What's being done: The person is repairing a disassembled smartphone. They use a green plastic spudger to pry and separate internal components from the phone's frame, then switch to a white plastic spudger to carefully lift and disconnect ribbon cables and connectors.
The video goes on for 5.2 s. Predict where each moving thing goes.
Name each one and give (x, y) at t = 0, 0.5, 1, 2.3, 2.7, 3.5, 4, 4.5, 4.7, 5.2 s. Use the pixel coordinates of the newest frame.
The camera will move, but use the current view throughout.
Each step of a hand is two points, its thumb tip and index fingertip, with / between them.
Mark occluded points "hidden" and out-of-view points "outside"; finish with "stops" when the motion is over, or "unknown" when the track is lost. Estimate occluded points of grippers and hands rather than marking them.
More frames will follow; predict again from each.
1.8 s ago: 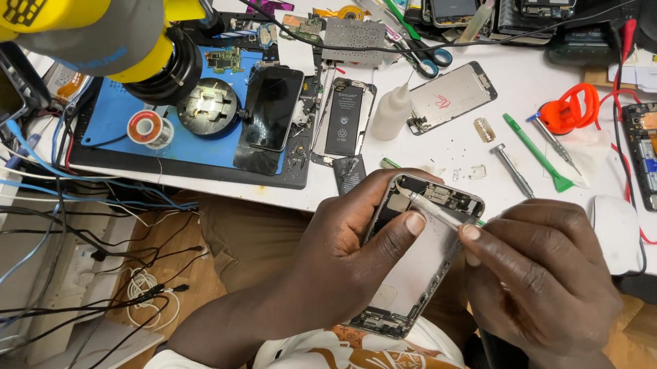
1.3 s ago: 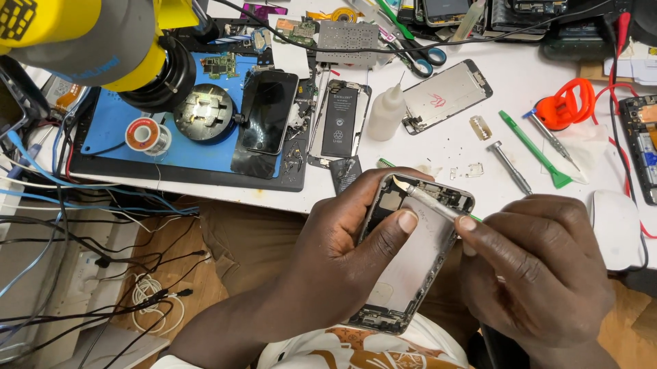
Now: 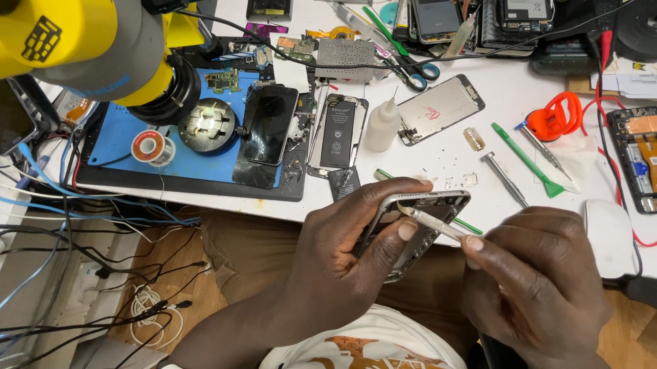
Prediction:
opened silver smartphone housing: (413, 234) (410, 246) (391, 233) (397, 230) (404, 224) stops
silver craft knife: (457, 235) (453, 223) (472, 205) (467, 197) (462, 199) (459, 203) stops
left hand: (409, 225)/(426, 189) (403, 218)/(417, 182) (388, 198)/(395, 163) (387, 203)/(365, 180) (392, 206)/(368, 190) (392, 209)/(368, 197) stops
right hand: (479, 242)/(471, 239) (481, 229)/(466, 226) (495, 219)/(480, 208) (484, 212)/(473, 198) (476, 216)/(464, 198) (469, 220)/(464, 201) stops

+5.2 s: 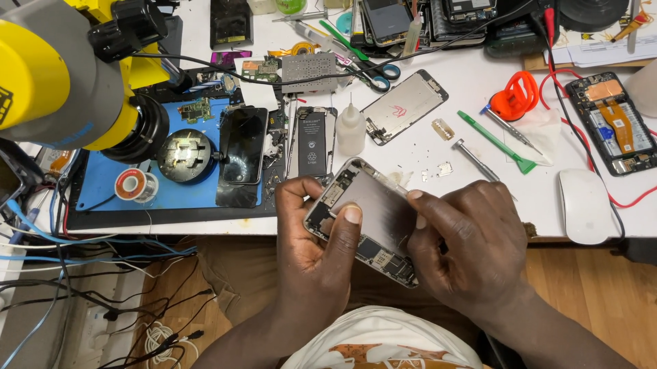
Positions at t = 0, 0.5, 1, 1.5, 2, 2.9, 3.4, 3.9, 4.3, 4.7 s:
opened silver smartphone housing: (365, 222) (359, 218) (319, 187) (270, 162) (331, 195) (320, 200) (327, 215) (318, 212) (304, 215) (299, 211)
silver craft knife: (408, 195) (402, 196) (402, 193) (440, 160) (501, 120) (506, 136) stops
green toothbrush: (389, 189) (389, 189) (389, 189) (389, 189) (389, 189) (388, 174) (355, 201) (392, 160) (402, 152) (398, 172)
left hand: (353, 212)/(327, 200) (345, 208)/(317, 197) (280, 187)/(249, 179) (231, 162)/(193, 157) (316, 165)/(300, 145) (313, 160)/(319, 144) (321, 176)/(329, 157) (310, 172)/(318, 154) (298, 184)/(304, 160) (289, 183)/(290, 161)
right hand: (427, 211)/(415, 195) (422, 212)/(411, 196) (429, 206)/(412, 194) (454, 191)/(443, 180) (511, 146)/(505, 130) (411, 168)/(409, 174) (370, 206)/(367, 188) (399, 158)/(437, 169) (405, 156)/(439, 168) (408, 165)/(430, 172)

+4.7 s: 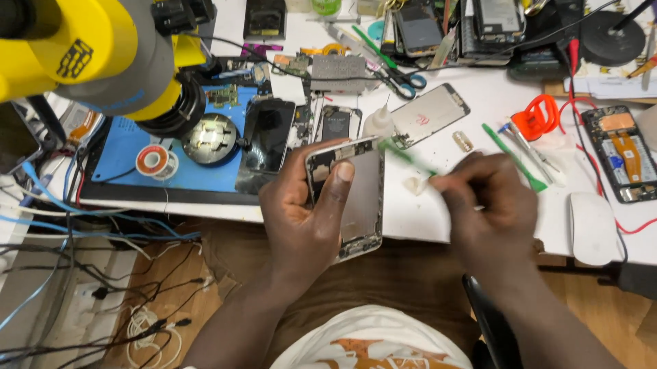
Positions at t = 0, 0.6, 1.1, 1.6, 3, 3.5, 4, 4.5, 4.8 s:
opened silver smartphone housing: (347, 199) (313, 182) (286, 171) (265, 177) outside (476, 12) (462, 40) (461, 55) (461, 59)
green toothbrush: (433, 175) (411, 211) (396, 222) (358, 264) (405, 166) (405, 166) (405, 166) hidden hidden
left hand: (343, 170)/(342, 151) (296, 148)/(287, 124) (238, 140)/(254, 85) (202, 161)/(216, 94) (452, 110)/(434, 3) (443, 53)/outside (435, 79)/(436, 13) (438, 91)/(426, 23) (437, 93)/(429, 18)
right hand: (441, 170)/(462, 179) (404, 213)/(422, 217) (387, 235)/(398, 239) (358, 262)/(374, 264) outside outside (518, 4)/outside (521, 13)/outside (518, 11)/outside

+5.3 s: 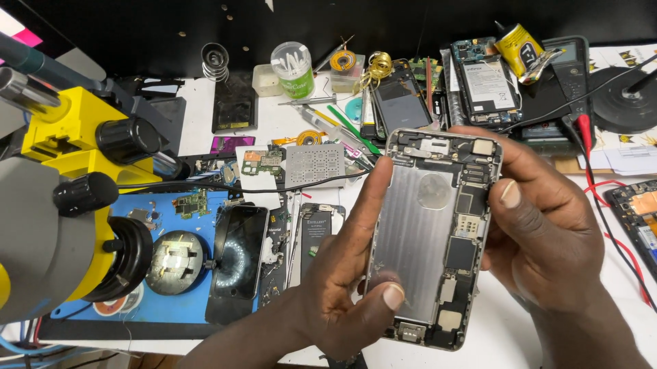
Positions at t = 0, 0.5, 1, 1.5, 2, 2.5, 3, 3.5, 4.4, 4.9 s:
opened silver smartphone housing: (433, 238) (432, 237) (427, 234) (432, 231) (433, 232) (431, 228) (428, 226) (435, 227) (442, 235) (448, 236)
left hand: (395, 285)/(382, 165) (376, 284)/(373, 157) (389, 283)/(373, 156) (398, 285)/(375, 158) (369, 278)/(378, 151) (360, 274)/(377, 155) (362, 272)/(377, 147) (382, 274)/(379, 155) (383, 285)/(377, 168) (385, 290)/(375, 184)
right hand: (497, 186)/(454, 137) (494, 186)/(459, 133) (497, 182)/(450, 137) (496, 176)/(449, 135) (498, 172)/(460, 128) (494, 169)/(458, 129) (490, 169)/(451, 128) (499, 172)/(456, 125) (513, 187)/(464, 132) (521, 195)/(469, 134)

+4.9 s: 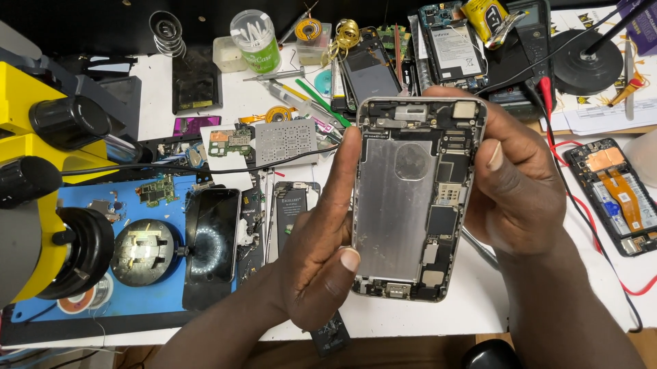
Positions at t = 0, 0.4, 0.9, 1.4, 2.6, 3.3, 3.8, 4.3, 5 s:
opened silver smartphone housing: (417, 199) (418, 199) (419, 200) (416, 202) outside outside outside outside outside
silver craft knife: hidden hidden hidden hidden hidden (508, 214) outside outside outside
left hand: (357, 257)/(342, 152) (357, 258)/(343, 154) (357, 259)/(343, 153) (356, 257)/(345, 147) outside/(358, 356) outside outside outside outside
right hand: (484, 151)/(434, 95) (486, 154)/(435, 95) (488, 156)/(437, 95) (484, 152)/(434, 101) (499, 246)/(497, 234) (516, 217)/(529, 219) outside outside outside

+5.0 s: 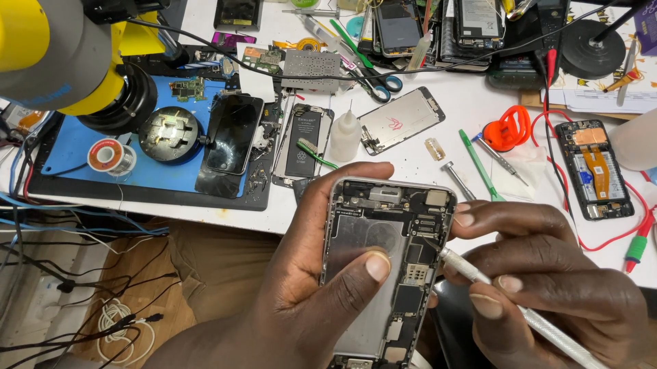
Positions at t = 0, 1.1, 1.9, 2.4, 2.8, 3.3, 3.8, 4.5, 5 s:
opened silver smartphone housing: (385, 279) (381, 273) (378, 272) stops
silver craft knife: (518, 310) (509, 298) (508, 294) (506, 292) (503, 296) (506, 296) (512, 293) stops
left hand: (377, 260)/(389, 174) (373, 251)/(382, 171) (373, 247)/(382, 169) (368, 246)/(377, 169) (366, 242)/(374, 165) (371, 246)/(378, 167) stops
right hand: (489, 296)/(499, 284) (467, 285)/(502, 277) (474, 283)/(498, 271) (466, 277)/(501, 273) (461, 279)/(497, 279) (467, 278)/(503, 276) (474, 280)/(503, 273) (477, 278)/(498, 268) (474, 277)/(499, 267)

